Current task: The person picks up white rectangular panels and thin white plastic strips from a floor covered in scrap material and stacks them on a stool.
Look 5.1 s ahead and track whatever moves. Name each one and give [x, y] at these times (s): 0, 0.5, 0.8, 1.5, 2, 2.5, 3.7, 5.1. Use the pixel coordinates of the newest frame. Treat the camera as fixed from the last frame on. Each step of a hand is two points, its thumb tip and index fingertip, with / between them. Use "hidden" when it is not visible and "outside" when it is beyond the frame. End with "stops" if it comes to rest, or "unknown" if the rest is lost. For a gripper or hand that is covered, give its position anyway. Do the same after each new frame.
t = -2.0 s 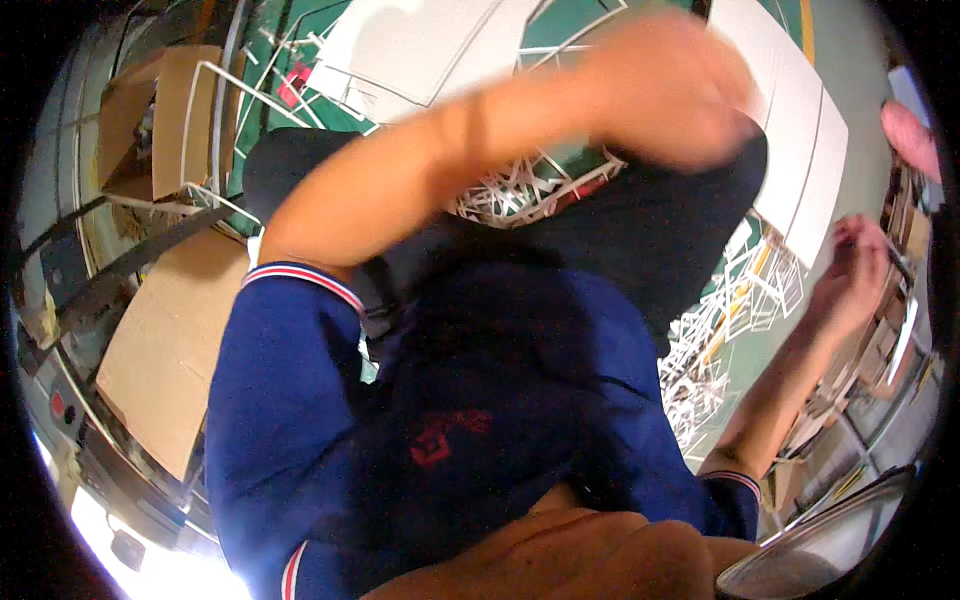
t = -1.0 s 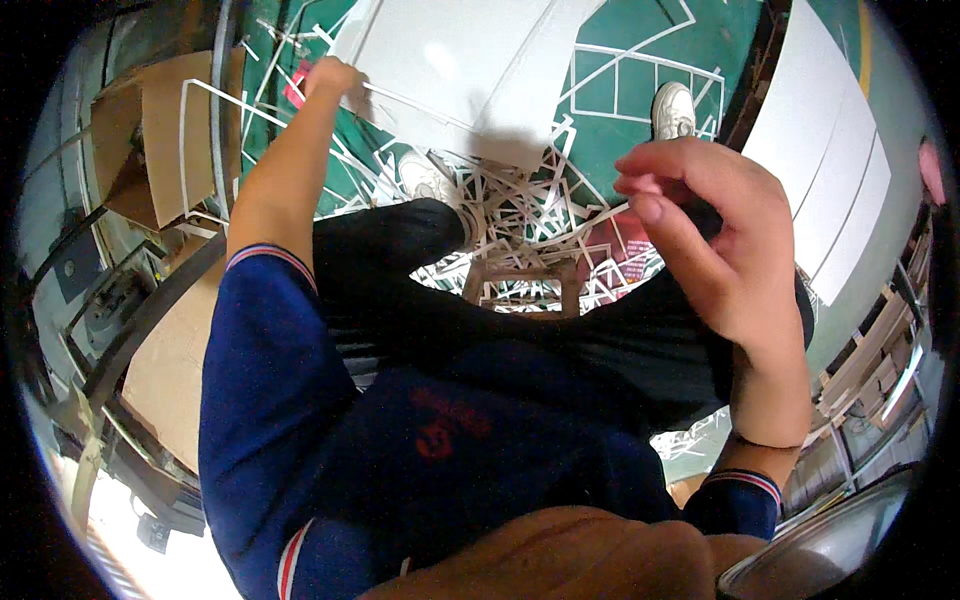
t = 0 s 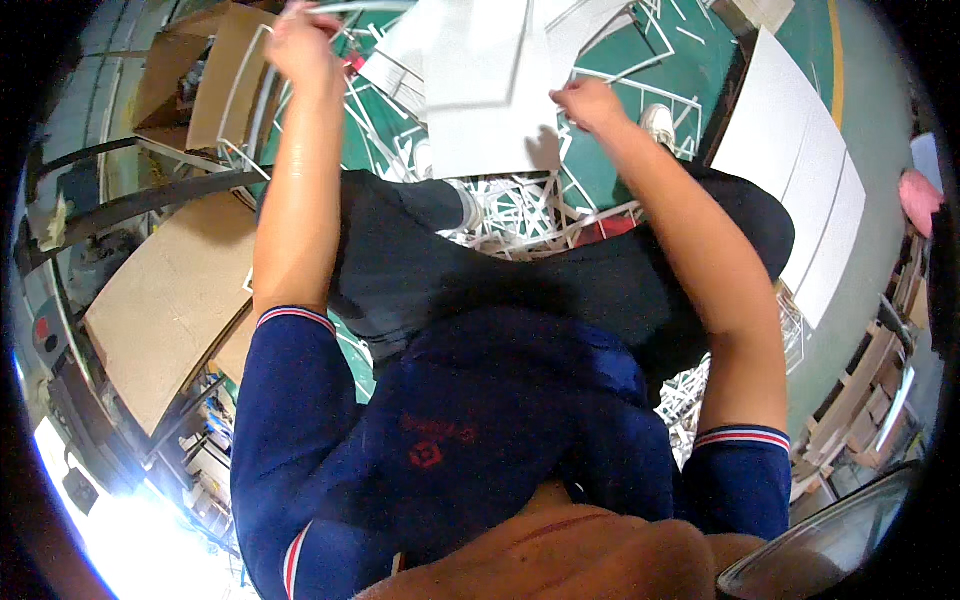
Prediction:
white rectangular panel: [487, 82] [497, 98] [543, 71] [779, 174] [761, 207] [764, 225] [784, 231] [794, 131]
thin white strip frame: [435, 45] [330, 103] [344, 98] outside outside outside [519, 3] hidden
left hand: [300, 6]/[313, 3] [204, 44]/[219, 37] [227, 13]/[242, 7] outside outside outside outside outside
right hand: [553, 98]/[561, 103] [521, 154]/[511, 165] [588, 78]/[581, 76] [780, 235]/[770, 223] [755, 289]/[754, 283] [733, 299]/[732, 300] [752, 285]/[755, 284] [567, 66]/[563, 54]

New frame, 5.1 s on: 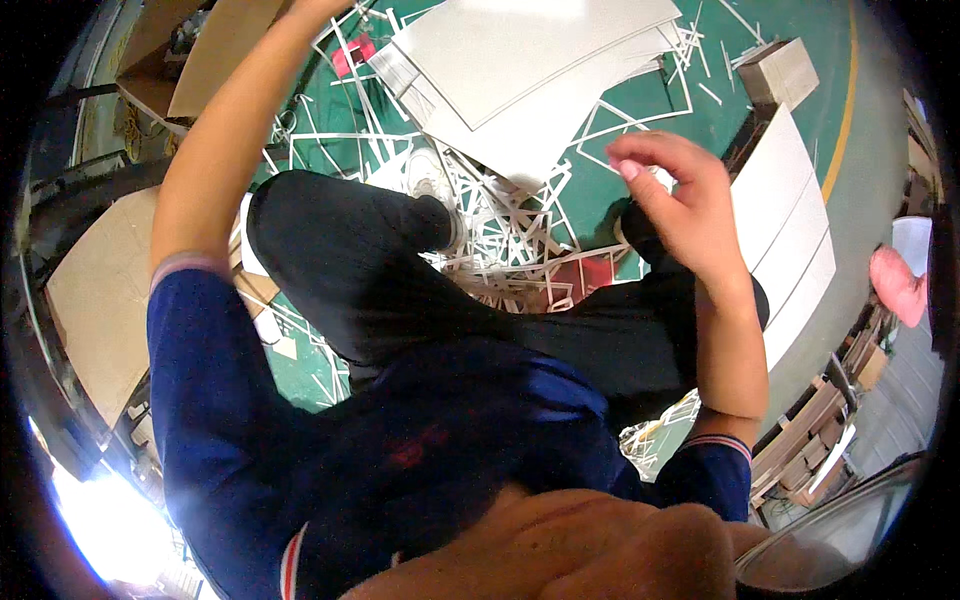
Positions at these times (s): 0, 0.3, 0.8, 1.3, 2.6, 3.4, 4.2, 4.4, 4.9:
white rectangular panel: [518, 45] [518, 45] [518, 45] [518, 45] [518, 45] [511, 85] [557, 86] [584, 87] [728, 121]
thin white strip frame: [465, 124] [465, 124] [465, 124] [462, 126] [243, 113] hidden hidden hidden hidden
left hand: outside [450, 37]/[425, 27] [426, 58]/[405, 49] [415, 67]/[393, 65] [237, 311]/[240, 314] [425, 31]/[414, 32] [477, 106]/[448, 111] [503, 94]/[488, 104] [672, 75]/[664, 76]
right hand: [631, 168]/[629, 150] [689, 176]/[680, 153] [717, 184]/[704, 159] [686, 205]/[674, 172] [572, 250]/[571, 227] [571, 199]/[574, 178] [593, 225]/[593, 202] [577, 223]/[588, 215] [729, 140]/[716, 128]

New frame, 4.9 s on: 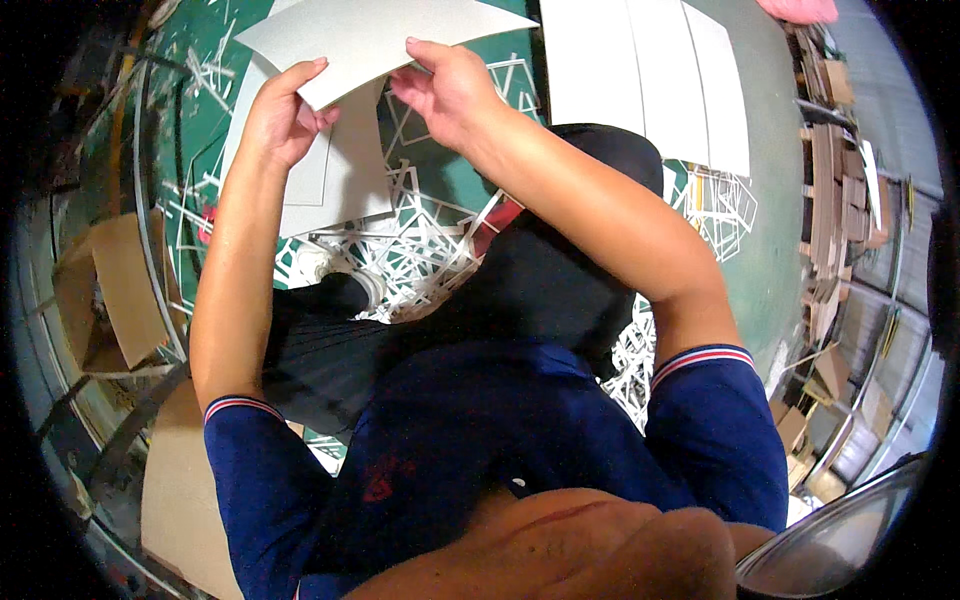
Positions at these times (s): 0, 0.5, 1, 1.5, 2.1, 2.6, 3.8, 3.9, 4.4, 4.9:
white rectangular panel: [375, 33] [593, 33] [629, 128] [658, 109] [653, 53] stops
white rectangular panel: [303, 172] [303, 172] [303, 172] [303, 172] [303, 172] [303, 172] [262, 154] [269, 149] [244, 147] [251, 169]
left hand: [316, 59]/[324, 61] outside/[550, 18] [592, 174]/[604, 129] [593, 166]/[606, 119] [401, 89]/[387, 82] [252, 197]/[228, 205] [267, 203]/[255, 218] [263, 201]/[250, 216] [223, 160]/[224, 172] [190, 185]/[222, 177]
right hand: [411, 37]/[401, 40] [651, 41]/[642, 28] [637, 200]/[634, 194] [679, 156]/[671, 156] [721, 0]/outside [332, 158]/[322, 149] [334, 197]/[315, 180] [325, 195]/[306, 178] [328, 112]/[330, 83] [359, 84]/[359, 93]

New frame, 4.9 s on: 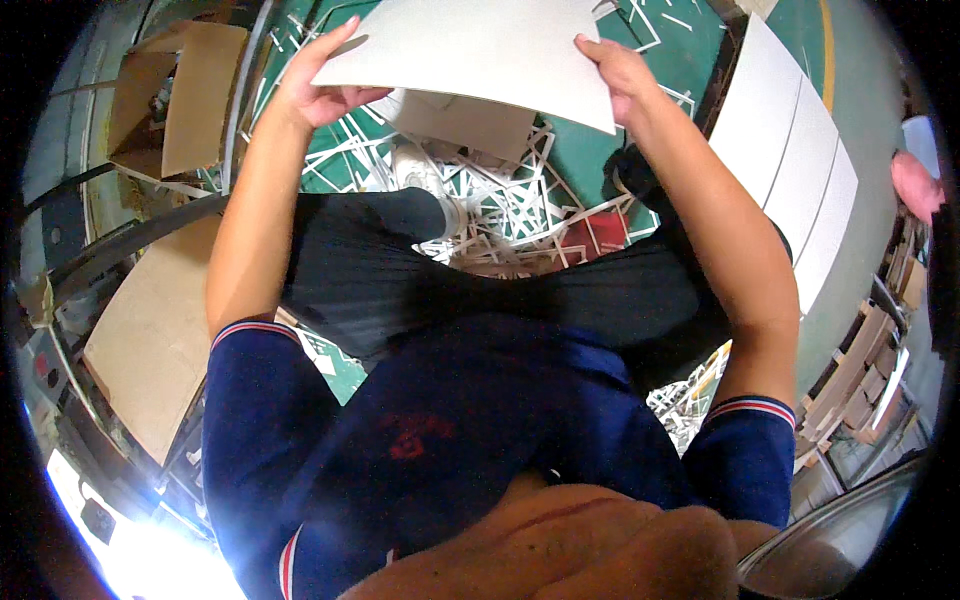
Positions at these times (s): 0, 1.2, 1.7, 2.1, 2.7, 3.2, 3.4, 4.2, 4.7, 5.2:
white rectangular panel: [473, 48] outside outside [504, 6] [707, 43] [735, 160] [726, 160] [747, 140] [745, 95] [745, 95]
left hand: [355, 22]/[388, 35] outside outside outside outside outside outside [537, 14]/[533, 25] [385, 34]/[365, 39] [388, 45]/[358, 42]
right hand: [576, 37]/[565, 43] [616, 33]/[610, 22] [612, 51]/[602, 36] [695, 10]/outside [814, 171]/[800, 129] [703, 239]/[697, 232] [688, 246]/[685, 240] [725, 199]/[720, 193] [780, 31]/outside [605, 63]/[587, 48]

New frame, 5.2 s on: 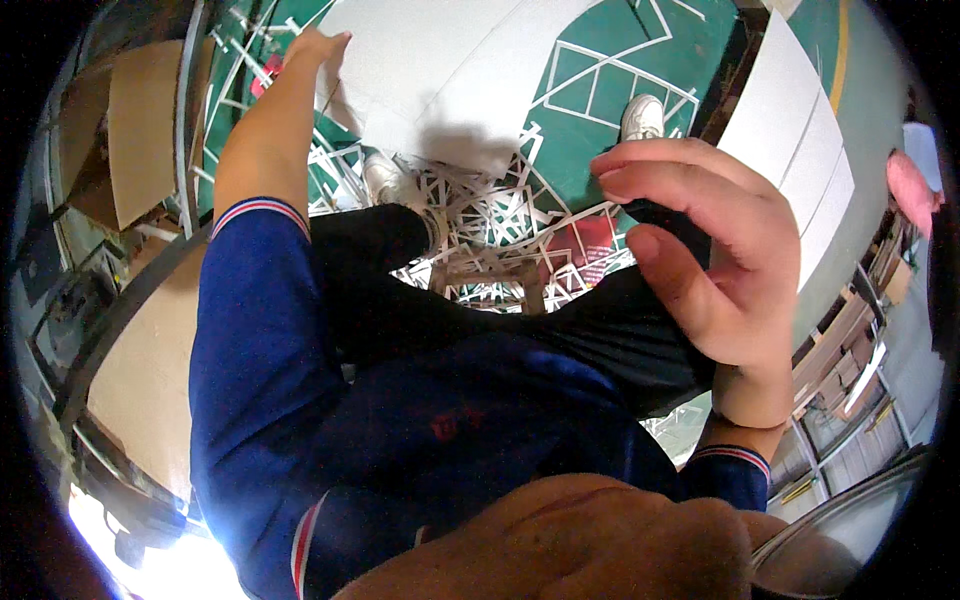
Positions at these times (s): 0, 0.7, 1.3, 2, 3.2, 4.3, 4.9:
white rectangular panel: [435, 52] [435, 52] [454, 47] [455, 64] [491, 97] [812, 197] [812, 310]
left hand: [349, 34]/[314, 31] [341, 66]/[306, 63] [371, 62]/[338, 67] [360, 76]/[349, 76] [444, 63]/[438, 91] [506, 69]/[555, 82] [708, 311]/[721, 295]
right hand: [654, 238]/[633, 192] [601, 339]/[584, 295] [560, 323]/[541, 267] [501, 214]/[500, 185] [614, 85]/[616, 91] [849, 273]/[845, 238] [777, 317]/[776, 312]

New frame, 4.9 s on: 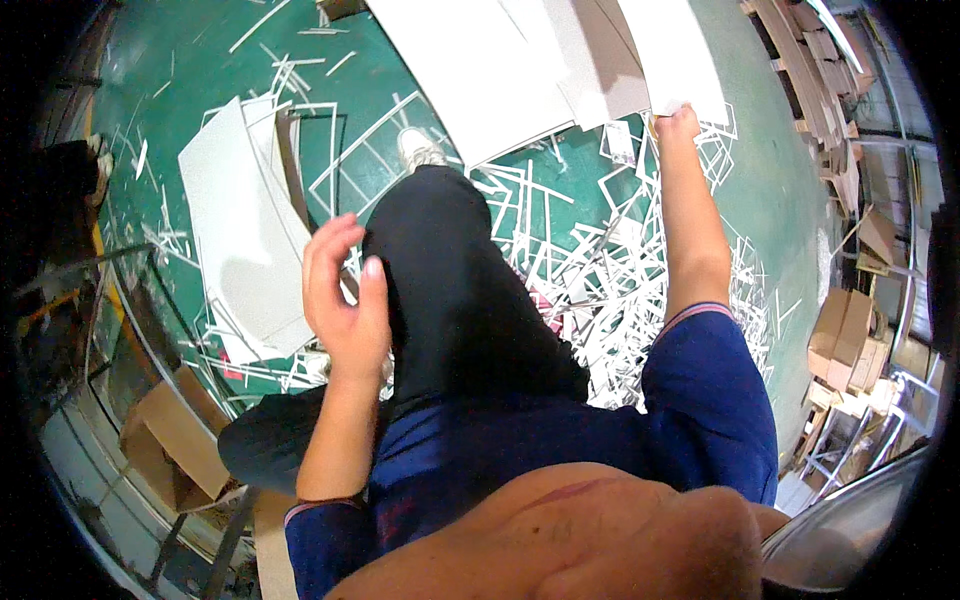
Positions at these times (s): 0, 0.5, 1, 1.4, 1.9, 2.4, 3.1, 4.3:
white rectangular panel: [675, 52] [644, 56] [641, 56] [663, 48] [618, 16] stops
left hand: [376, 264]/[369, 243] [426, 251]/[420, 229] [474, 237]/[468, 215] [487, 240]/[481, 215] [503, 233]/[504, 203] [294, 228]/[286, 224] [266, 316]/[259, 325] [281, 311]/[280, 333]
right hand: [687, 101]/[683, 99] [672, 119]/[670, 118] [663, 127]/[653, 122] [665, 108]/[662, 107] [584, 64]/[578, 64] [191, 133]/[173, 148] [245, 303]/[245, 299] [247, 304]/[249, 293]

